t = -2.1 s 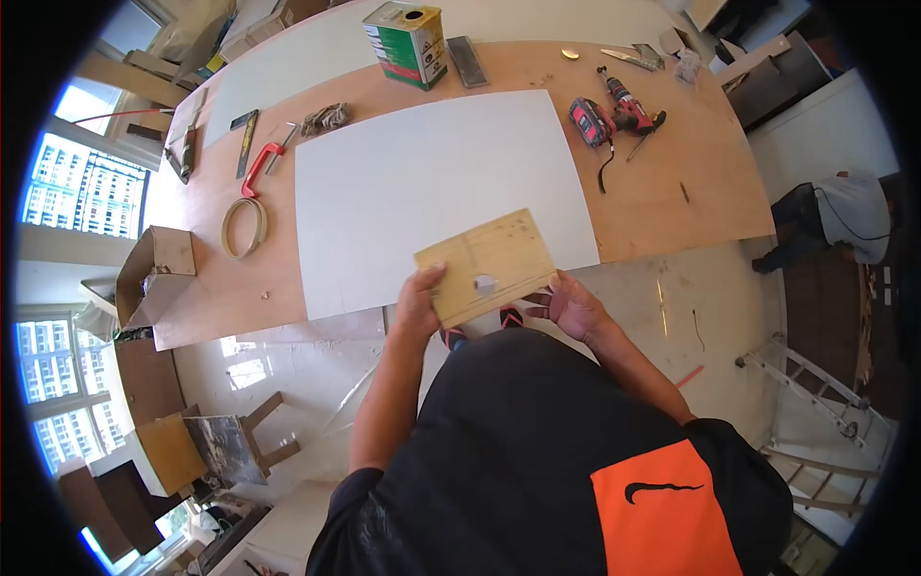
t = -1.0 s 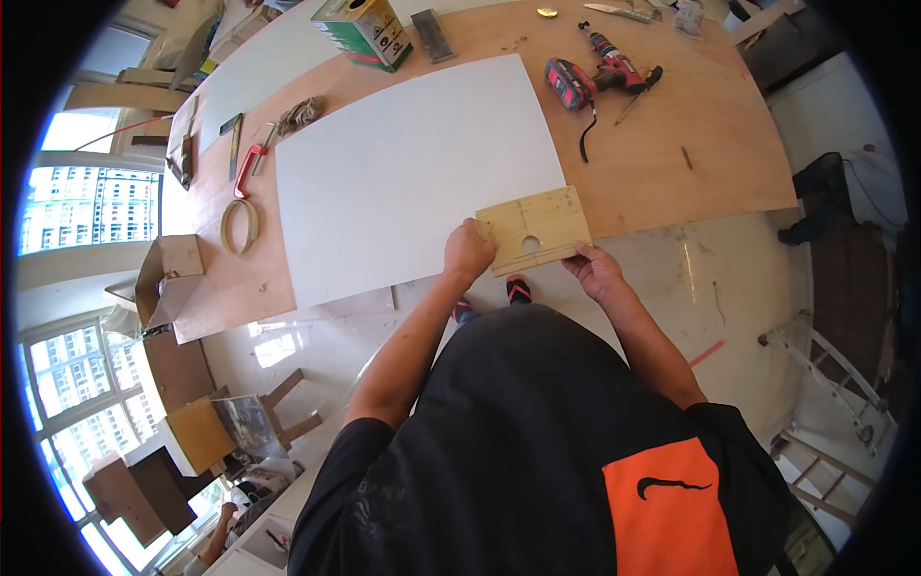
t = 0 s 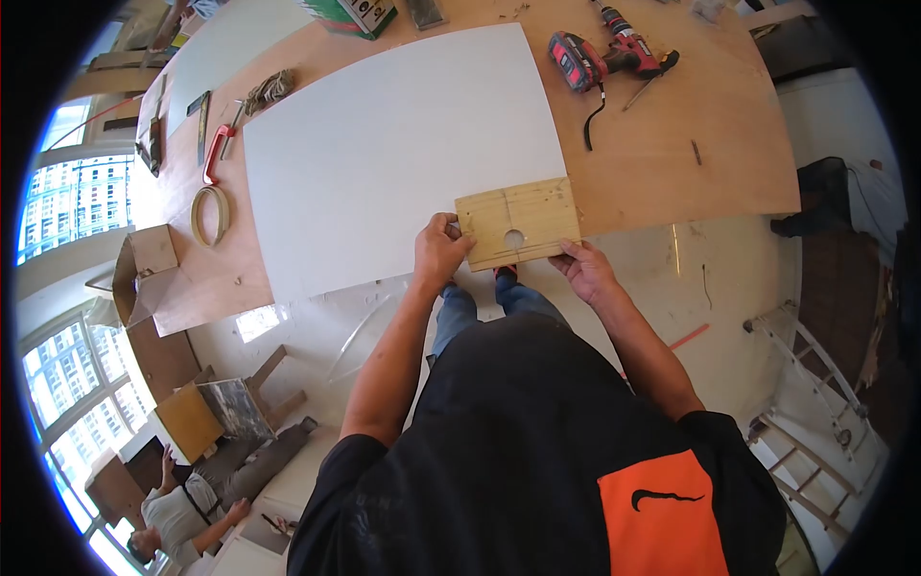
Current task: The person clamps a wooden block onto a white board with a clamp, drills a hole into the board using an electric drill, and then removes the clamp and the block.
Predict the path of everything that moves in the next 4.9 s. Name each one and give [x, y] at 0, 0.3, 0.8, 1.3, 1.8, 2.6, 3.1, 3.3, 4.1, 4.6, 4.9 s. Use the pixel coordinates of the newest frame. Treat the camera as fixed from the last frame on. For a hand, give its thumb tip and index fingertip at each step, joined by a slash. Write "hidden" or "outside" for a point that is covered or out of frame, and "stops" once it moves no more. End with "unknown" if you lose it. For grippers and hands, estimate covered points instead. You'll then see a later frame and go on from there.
red C-clamp: [219, 145] [219, 145] [219, 145] [219, 145] [219, 145] [214, 148] [218, 153] [215, 122] [349, 209] [604, 314] [601, 293]
left hand: [470, 238]/[457, 222] [471, 236]/[457, 221] [468, 234]/[460, 220] [470, 235]/[459, 219] [446, 229]/[429, 217] [219, 146]/[217, 143] [237, 122]/[235, 119] [213, 122]/[210, 120] [259, 233]/[259, 221] [623, 314]/[630, 305] [633, 284]/[640, 269]
right hand: [565, 240]/[558, 233] [565, 240]/[558, 233] [564, 239]/[558, 232] [565, 240]/[558, 233] [543, 238]/[530, 239] [544, 240]/[540, 244] [526, 304]/[536, 315] [518, 301]/[529, 312] [601, 335]/[624, 288] [612, 326]/[608, 310] [609, 291]/[601, 284]

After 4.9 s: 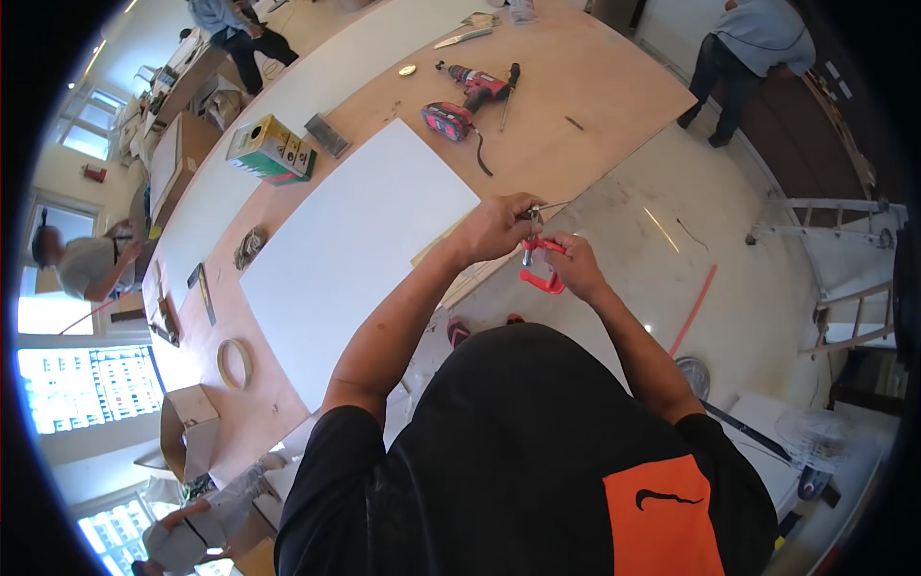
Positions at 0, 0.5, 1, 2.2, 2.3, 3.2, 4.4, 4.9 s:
red C-clamp: [540, 259] [523, 250] [524, 252] [513, 246] [516, 248] [517, 252] [513, 237] [522, 248]
left hand: [535, 224]/[538, 213] [517, 209]/[519, 201] [521, 220]/[522, 214] [502, 215]/[505, 209] [504, 219]/[507, 211] [498, 222]/[505, 214] [498, 213]/[497, 202] [498, 204]/[492, 204]
right hand: [539, 251]/[533, 251] [521, 243]/[519, 242] [516, 247]/[517, 246] [504, 246]/[507, 233] [514, 249]/[519, 229] [522, 244]/[513, 247] [508, 250]/[512, 249] [511, 255]/[511, 252]

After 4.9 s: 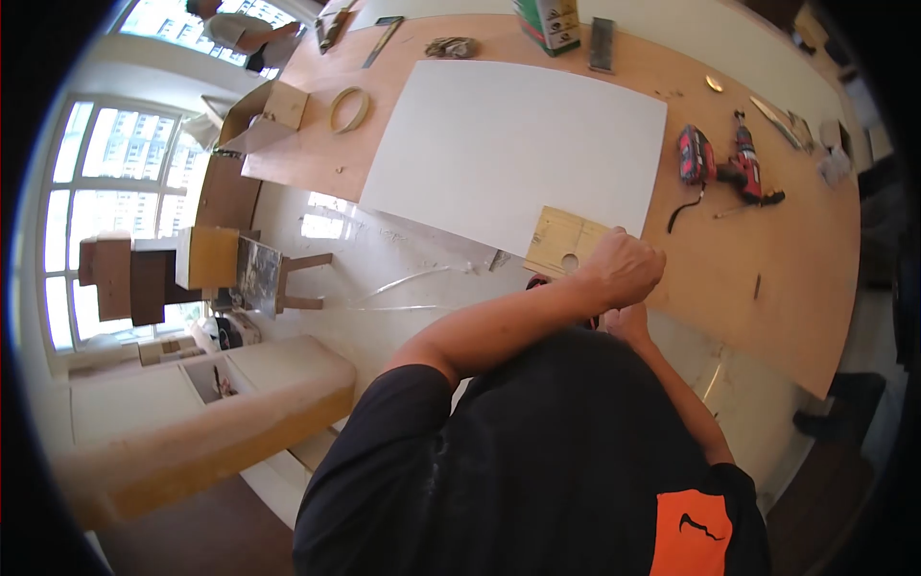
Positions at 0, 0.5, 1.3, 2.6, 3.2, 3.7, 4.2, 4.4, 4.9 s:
red C-clamp: [616, 310] [619, 293] [619, 294] [625, 268] [633, 270] stops
left hand: [642, 272]/[639, 266] [621, 278]/[648, 253] [634, 283]/[632, 244] [654, 254]/[639, 247] [657, 286]/[635, 272] [647, 275]/[643, 252] [625, 290]/[655, 274] [633, 290]/[635, 273] [650, 244]/[651, 227]
right hand: [606, 299]/[609, 296] [608, 294]/[609, 297] [603, 292]/[610, 293] [609, 267]/[609, 275] [610, 271]/[611, 271] [620, 271]/[616, 284] [618, 275]/[616, 281] [622, 277]/[618, 284] [634, 275]/[632, 274]

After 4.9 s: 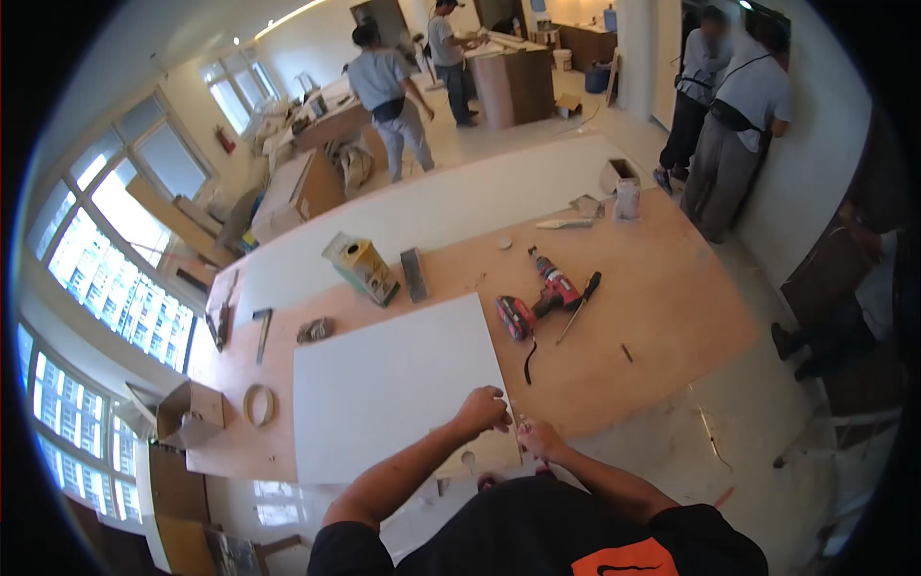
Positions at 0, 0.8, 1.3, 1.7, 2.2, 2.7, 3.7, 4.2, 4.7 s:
red C-clamp: [521, 432] [550, 450] [527, 457] [530, 460] [516, 464] [529, 459] [505, 476] [507, 477] [526, 472]
left hand: [502, 409]/[502, 396] [484, 453]/[483, 447] [474, 468]/[464, 465] [443, 468]/[454, 468] [457, 464]/[467, 465] [458, 476]/[462, 488] [428, 336]/[416, 311] [429, 338]/[417, 313] [432, 378]/[417, 372]
right hand: [520, 432]/[519, 432] [542, 444]/[543, 445] [516, 457]/[517, 455] [523, 457]/[521, 455] [512, 465]/[510, 462] [517, 464]/[517, 460] [492, 468]/[495, 464] [493, 469]/[500, 464] [506, 468]/[531, 458]

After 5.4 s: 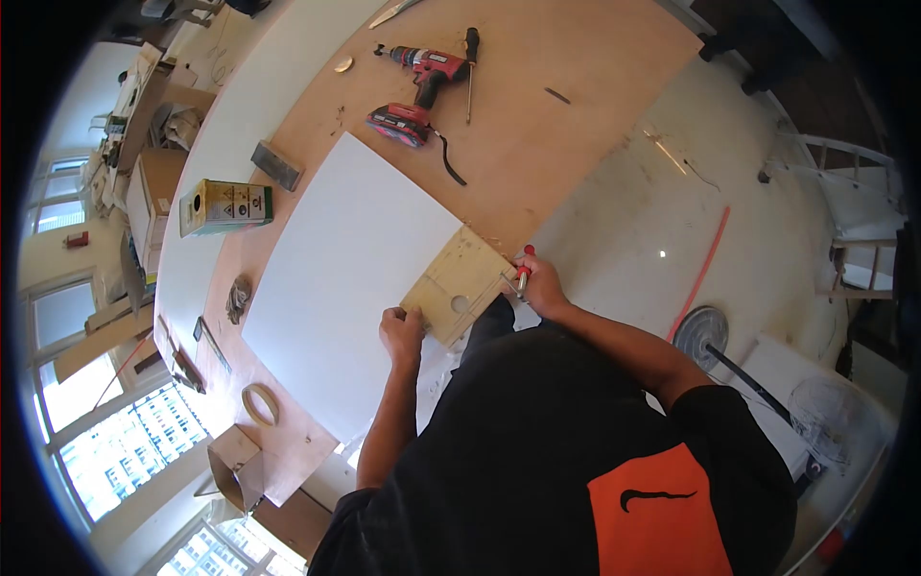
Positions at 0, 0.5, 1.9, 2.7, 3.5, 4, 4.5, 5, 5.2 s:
wooden block with a hole: [459, 285] [457, 283] [449, 294] [444, 299] [444, 301] [444, 301] [402, 337] stops
red C-clamp: [525, 269] [523, 271] [518, 297] [496, 275] [498, 272] [499, 266] [499, 268] [506, 294] [507, 294]
left hand: [414, 307]/[408, 315] [413, 308]/[407, 313] [413, 311]/[404, 315] [412, 311]/[404, 314] [412, 311]/[403, 315] [412, 312]/[403, 315] [410, 283]/[392, 284] [505, 274]/[516, 264] [504, 272]/[514, 259]
right hand: [500, 286]/[507, 265] [505, 287]/[511, 276] [492, 283]/[508, 293] [459, 256]/[483, 268] [475, 276]/[479, 260] [481, 269]/[480, 260] [483, 269]/[481, 260] [504, 268]/[495, 257] [508, 276]/[499, 261]

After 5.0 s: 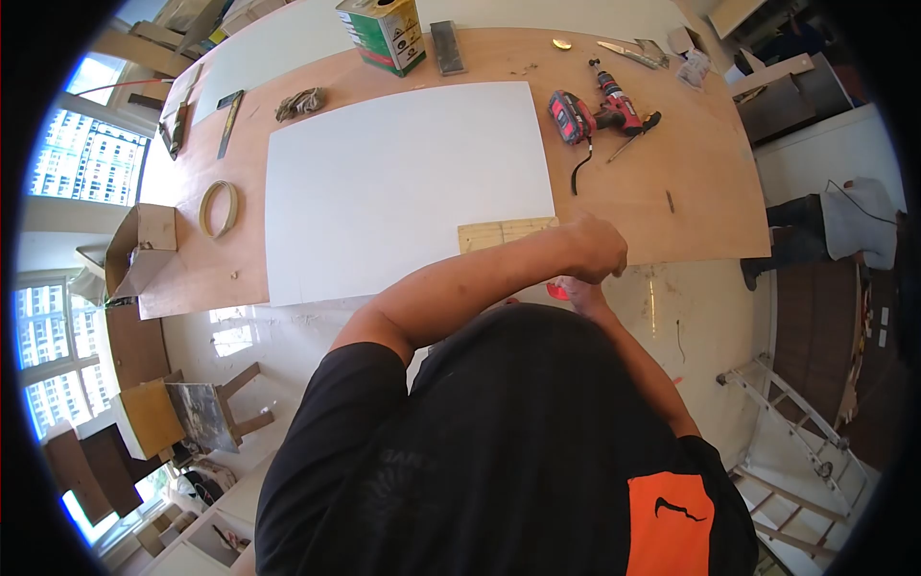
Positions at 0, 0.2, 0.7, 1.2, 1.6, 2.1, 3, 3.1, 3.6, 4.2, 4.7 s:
left hand: [597, 268]/[603, 269] [600, 265]/[608, 264] [590, 261]/[583, 251] [599, 253]/[588, 244] [589, 264]/[603, 263] [579, 263]/[582, 255] [600, 264]/[576, 257] [597, 266]/[577, 259] [566, 268]/[567, 259] [595, 259]/[572, 263] [588, 254]/[564, 256]
right hand: [557, 271]/[558, 258] [555, 279]/[557, 264] [559, 260]/[557, 261] [563, 253]/[561, 261] [555, 268]/[556, 261] [549, 266]/[551, 259] [554, 263]/[550, 264] [553, 263]/[551, 265] [555, 262]/[550, 259] [548, 258]/[546, 267] [544, 259]/[544, 261]

